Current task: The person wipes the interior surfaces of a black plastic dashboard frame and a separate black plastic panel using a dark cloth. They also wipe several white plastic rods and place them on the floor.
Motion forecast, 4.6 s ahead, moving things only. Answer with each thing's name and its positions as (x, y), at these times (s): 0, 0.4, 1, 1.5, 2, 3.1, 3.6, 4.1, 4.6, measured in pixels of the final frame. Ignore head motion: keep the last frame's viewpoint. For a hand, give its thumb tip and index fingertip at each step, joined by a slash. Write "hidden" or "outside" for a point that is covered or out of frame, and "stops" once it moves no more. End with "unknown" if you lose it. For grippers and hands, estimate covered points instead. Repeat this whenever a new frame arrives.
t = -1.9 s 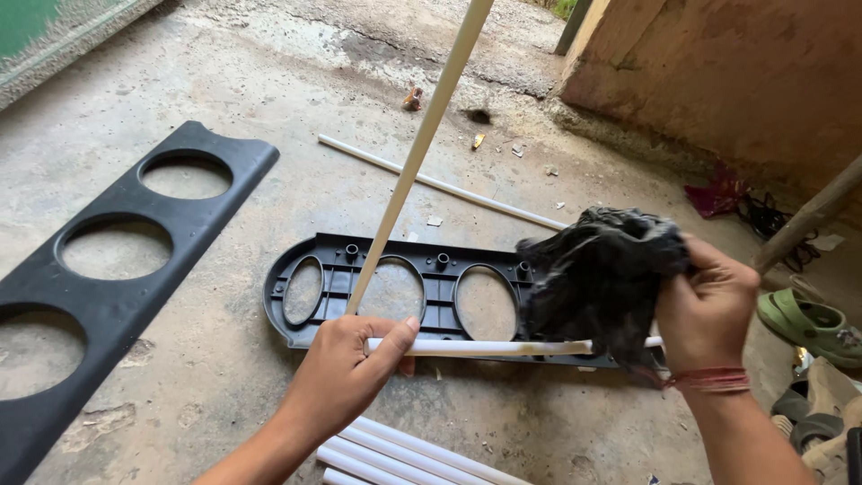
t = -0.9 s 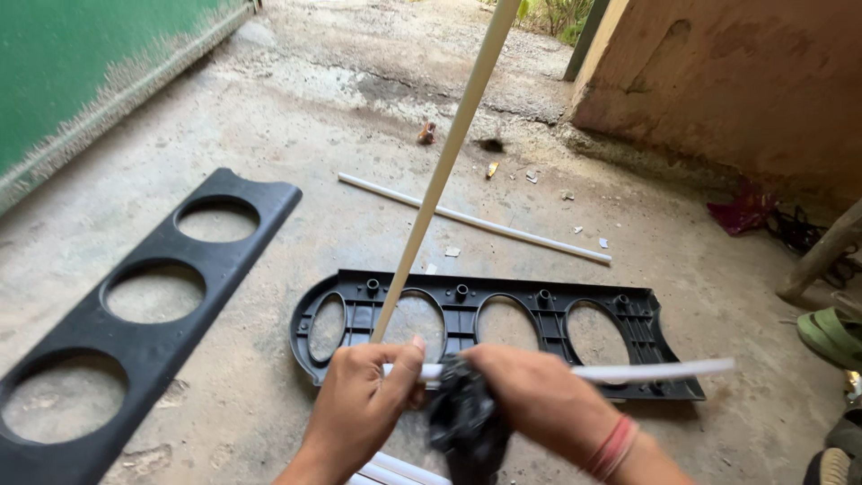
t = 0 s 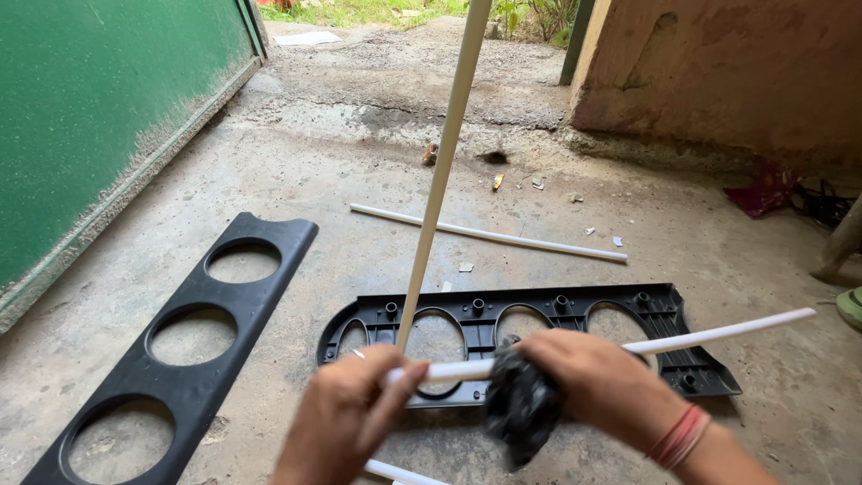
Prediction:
white plastic rod: (603, 353) (559, 328) (587, 334) (579, 375) (560, 382) (594, 390) (600, 390) (584, 390) (611, 414)
dark crumpled cloth: (523, 401) (599, 356) (581, 360) (526, 400) (631, 315) (473, 404) (469, 410) (481, 413) (488, 436)
left hand: (410, 367)/(407, 388) (331, 347)/(331, 331) (339, 344)/(348, 326) (394, 369)/(399, 345) (407, 374)/(407, 360) (425, 396)/(425, 373) (444, 404)/(434, 381) (432, 391)/(419, 388) (448, 417)/(440, 402)
right hand: (527, 378)/(521, 362) (613, 343)/(589, 320) (592, 351)/(565, 318) (556, 381)/(524, 357) (656, 303)/(640, 290) (489, 409)/(449, 357) (493, 406)/(456, 349) (493, 411)/(461, 356) (488, 430)/(461, 374)

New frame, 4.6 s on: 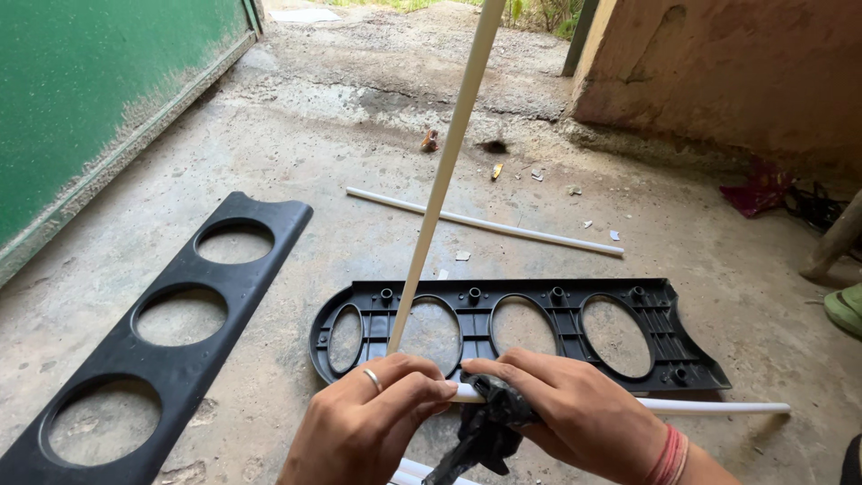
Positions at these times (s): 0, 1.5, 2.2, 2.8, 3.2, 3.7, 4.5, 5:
white plastic rod: (616, 403) (585, 394) (575, 340) (576, 332) (606, 349) (607, 337) (573, 336) (597, 340)
dark crumpled cloth: (489, 422) (478, 411) (529, 367) (563, 327) (497, 372) (508, 362) (582, 324) (562, 337)
left hand: (450, 402)/(443, 386) (422, 347)/(410, 387) (404, 340)/(396, 389) (377, 332)/(377, 378) (427, 362)/(414, 406) (438, 366)/(422, 411) (375, 339)/(373, 384) (405, 342)/(398, 390)
right hand: (489, 416)/(463, 360) (482, 404)/(456, 355) (513, 367)/(506, 350) (544, 339)/(560, 329) (503, 376)/(516, 355) (510, 360)/(516, 350) (564, 336)/(574, 327) (549, 348)/(551, 330)

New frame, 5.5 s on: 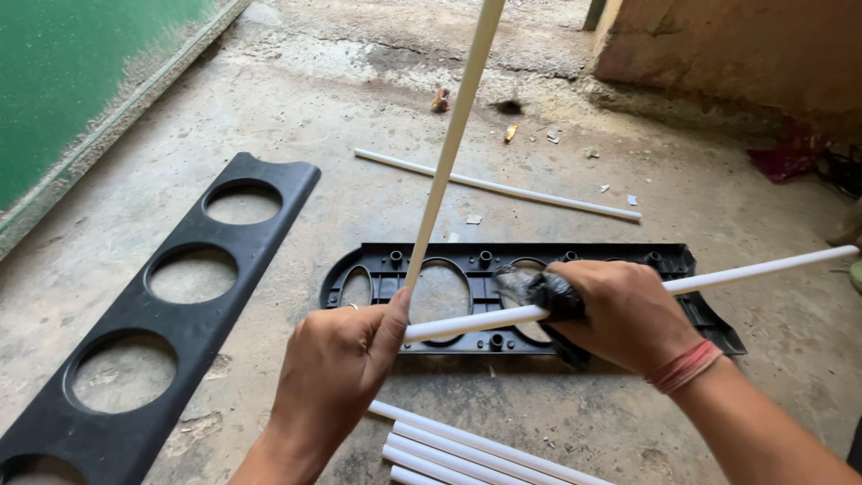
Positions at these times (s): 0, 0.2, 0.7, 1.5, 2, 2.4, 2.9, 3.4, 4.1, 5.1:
white plastic rod: (609, 298) (596, 300) (584, 296) (545, 283) (590, 293) (607, 303) (598, 297) (584, 278) (597, 289) (449, 292)
dark crumpled cloth: (550, 299) (588, 290) (555, 293) (632, 272) (585, 284) (553, 308) (574, 297) (602, 270) (578, 281) (541, 306)
left hand: (403, 300)/(394, 354) (374, 288)/(371, 339) (359, 285)/(359, 338) (270, 246)/(275, 304) (351, 286)/(347, 339) (408, 318)/(391, 349) (390, 317)/(370, 332) (367, 301)/(365, 311) (388, 319)/(382, 331) (223, 241)/(246, 291)
right hand: (547, 314)/(551, 289) (571, 306)/(582, 289) (543, 304)/(553, 291) (612, 286)/(623, 271) (579, 296)/(584, 283) (545, 312)/(547, 304) (561, 306)/(564, 296) (585, 286)/(587, 274) (568, 294)/(572, 285) (523, 317)/(528, 297)

